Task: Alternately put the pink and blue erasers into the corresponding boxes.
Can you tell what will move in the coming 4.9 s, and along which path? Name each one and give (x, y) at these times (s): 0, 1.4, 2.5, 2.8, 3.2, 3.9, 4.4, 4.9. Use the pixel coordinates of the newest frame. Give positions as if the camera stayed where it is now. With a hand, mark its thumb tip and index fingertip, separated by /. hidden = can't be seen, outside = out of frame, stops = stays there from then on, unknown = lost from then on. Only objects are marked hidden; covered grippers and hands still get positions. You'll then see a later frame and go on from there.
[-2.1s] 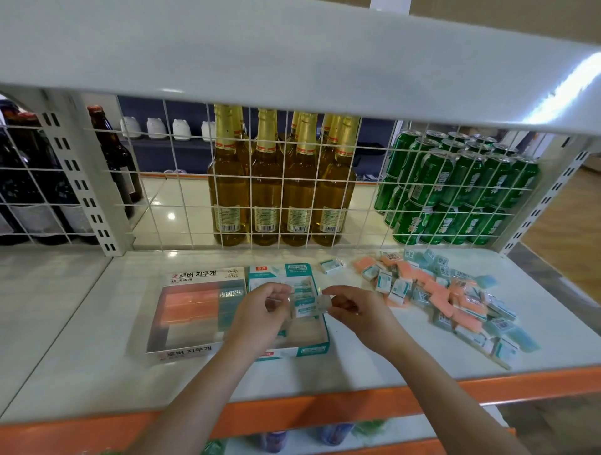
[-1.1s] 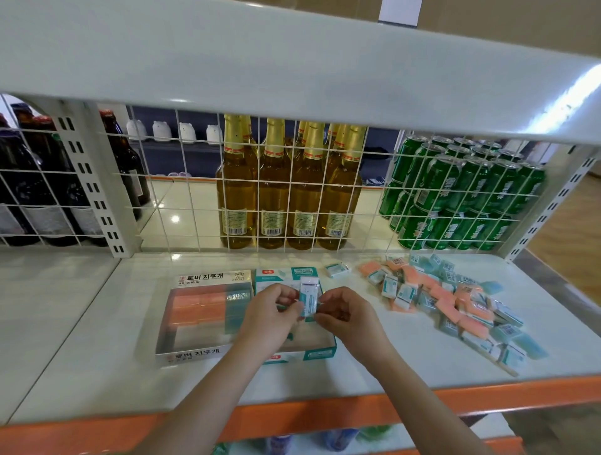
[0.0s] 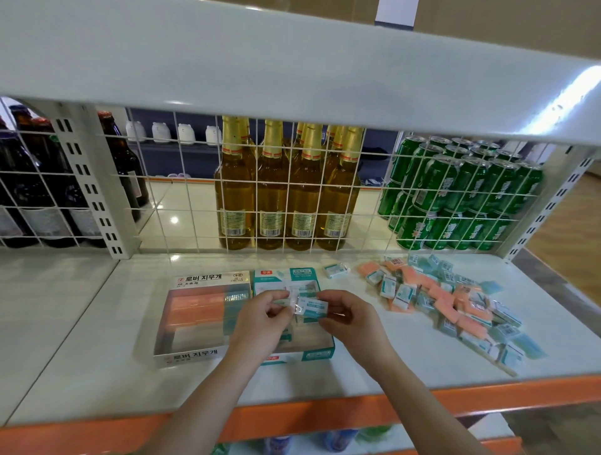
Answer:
blue-and-white wrapped eraser: (311, 307) (309, 326) (315, 333) stops
blue-and-white wrapped eraser: (336, 270) (336, 270) (336, 270) (336, 270) (336, 270) (341, 286) (346, 278) (330, 285)
left hand: (292, 303)/(292, 288) (295, 320)/(298, 313) (298, 318)/(301, 310) (304, 307)/(307, 296) (308, 294)/(305, 294) (307, 295)/(307, 295) (306, 290)/(312, 272) (315, 283)/(319, 270)
right hand: (320, 319)/(316, 295) (318, 318)/(312, 303) (322, 313)/(320, 306) (345, 294)/(339, 286) (343, 276)/(338, 257) (356, 289)/(342, 283) (362, 288)/(355, 275) (349, 274)/(341, 280)

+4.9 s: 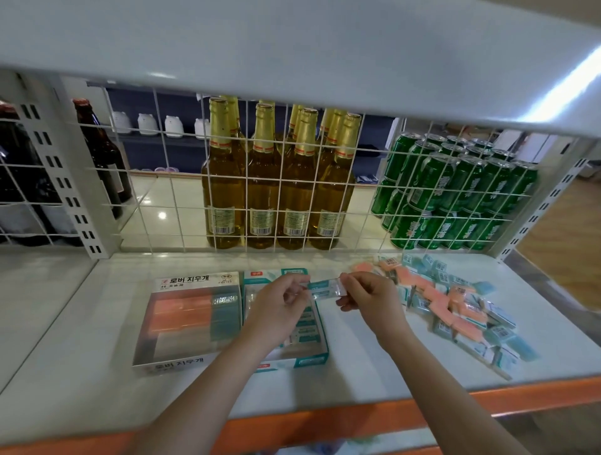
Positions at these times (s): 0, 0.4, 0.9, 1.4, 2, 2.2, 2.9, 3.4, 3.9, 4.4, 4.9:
blue-and-white wrapped eraser: (324, 289) (310, 298) (305, 301) (307, 311) (299, 298) (296, 296) (302, 296) (291, 328) (266, 349) (262, 354) (266, 355)
left hand: (308, 285)/(312, 272) (295, 292)/(298, 282) (290, 298)/(297, 289) (295, 298)/(300, 298) (281, 280)/(282, 283) (276, 283)/(279, 289) (282, 296)/(284, 300) (253, 304)/(257, 296) (262, 354)/(262, 321) (260, 354)/(259, 316) (262, 342)/(259, 310)
right hand: (343, 276)/(335, 282) (333, 288)/(324, 286) (322, 295)/(325, 283) (317, 300)/(315, 293) (301, 319)/(307, 304) (301, 316)/(307, 296) (316, 304)/(313, 287) (302, 325)/(295, 308) (282, 343)/(277, 328) (277, 343)/(276, 344) (279, 341)/(278, 341)

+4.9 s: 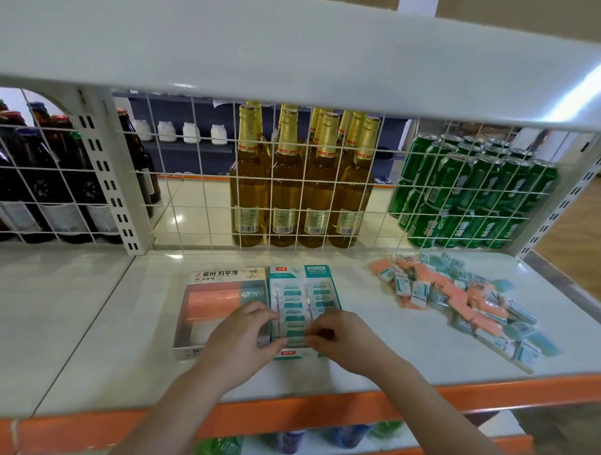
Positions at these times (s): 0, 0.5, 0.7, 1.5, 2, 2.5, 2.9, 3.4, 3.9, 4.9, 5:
blue-and-white wrapped eraser: (419, 293) (419, 293) (419, 293) (423, 291) (388, 285) (377, 293) (367, 299) (365, 299) (362, 307) (363, 303) (360, 301)
left hand: (291, 330)/(286, 301) (335, 309)/(336, 291) (349, 307)/(350, 290) (350, 299)/(351, 284) (361, 286)/(360, 268) (363, 291)/(370, 275) (356, 293)/(362, 282) (349, 293)/(356, 283) (347, 293)/(351, 283) (338, 305)/(345, 296) (340, 304)/(345, 290)
right hand: (306, 331)/(304, 331) (391, 306)/(388, 298) (415, 301)/(422, 296) (416, 292)/(432, 287) (402, 294)/(401, 274) (398, 288)/(391, 291) (389, 299)/(385, 292) (381, 310)/(380, 290) (368, 316)/(366, 297) (378, 300)/(385, 305) (377, 299)/(383, 304)

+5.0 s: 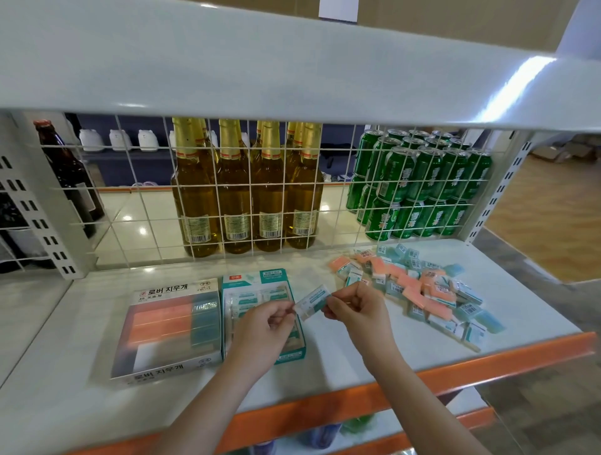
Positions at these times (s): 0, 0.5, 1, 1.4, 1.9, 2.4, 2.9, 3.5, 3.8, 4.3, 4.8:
blue-and-white wrapped eraser: (312, 302) (300, 315) (295, 322) (281, 340) (285, 341) (289, 344) stops
pink eraser: (438, 309) (438, 309) (438, 309) (438, 309) (438, 309) (438, 309) (438, 309) (438, 309) (439, 309) (442, 310) (444, 298)
left hand: (291, 308)/(297, 293) (282, 301)/(287, 293) (271, 301)/(278, 294) (262, 329)/(267, 322) (281, 346)/(280, 333) (280, 335)/(283, 324) (322, 302)/(327, 290) (397, 292)/(397, 286) (412, 291)/(410, 278) (411, 292)/(408, 281) (402, 291)/(402, 285)
right hand: (328, 299)/(334, 303) (314, 320)/(308, 296) (309, 325)/(302, 309) (292, 332)/(289, 314) (285, 338)/(281, 332) (309, 330)/(303, 327) (391, 312)/(382, 305) (451, 314)/(442, 300) (447, 315)/(439, 302) (445, 314)/(445, 303) (449, 308)/(450, 297)

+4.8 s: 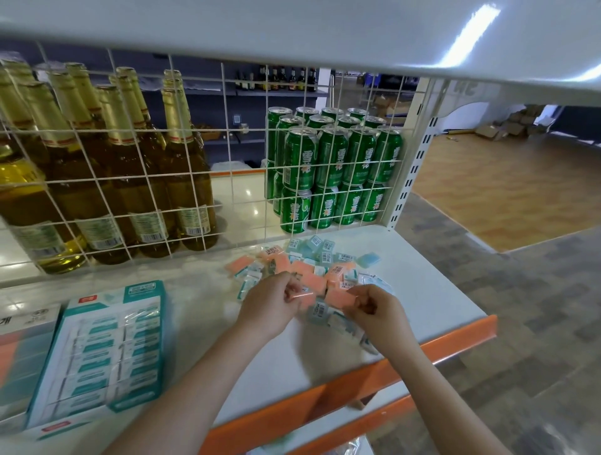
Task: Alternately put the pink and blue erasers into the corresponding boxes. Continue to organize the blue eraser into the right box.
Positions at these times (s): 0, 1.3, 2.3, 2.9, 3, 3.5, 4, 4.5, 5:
pink eraser: (301, 296) (214, 322) outside outside outside outside outside outside outside
pink eraser: (340, 298) (253, 320) (70, 345) outside outside outside outside outside outside
left hand: (297, 295)/(299, 287) (209, 323)/(215, 304) outside outside outside outside outside outside outside
right hand: (348, 308)/(347, 296) (269, 322)/(261, 310) (81, 347)/(71, 328) (13, 360)/(4, 351) (4, 361)/outside outside outside outside outside

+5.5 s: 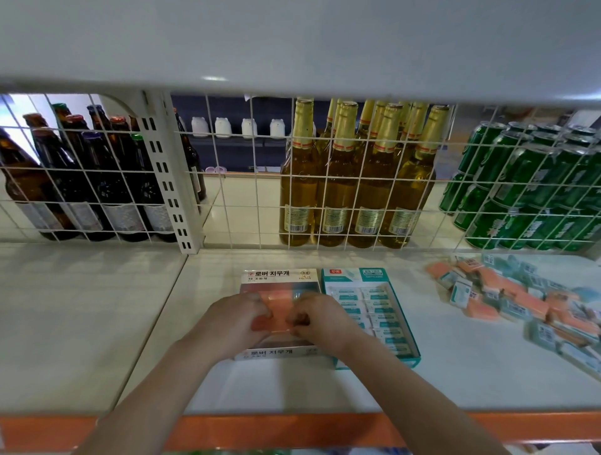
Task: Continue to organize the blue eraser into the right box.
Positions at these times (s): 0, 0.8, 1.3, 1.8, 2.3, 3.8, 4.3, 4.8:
pink eraser: (482, 311) (482, 311) (482, 311) (482, 311) (491, 323) (508, 321) (510, 314) (485, 309)
pink eraser: hidden (476, 296) (476, 296) (476, 296) (476, 296) (471, 300) (467, 294) (455, 298)
left hand: (275, 325)/(278, 305) (276, 310)/(281, 294) (377, 305)/(383, 289) (448, 307)/(447, 291) (460, 288)/(458, 277) (467, 296)/(458, 296) (461, 285)/(463, 277) (447, 303)/(456, 283)
right hand: (291, 321)/(285, 318) (318, 305)/(308, 293) (425, 304)/(410, 296) (500, 318)/(485, 301) (505, 331)/(507, 341) (518, 327)/(512, 303) (520, 326)/(517, 304) (495, 321)/(497, 300)

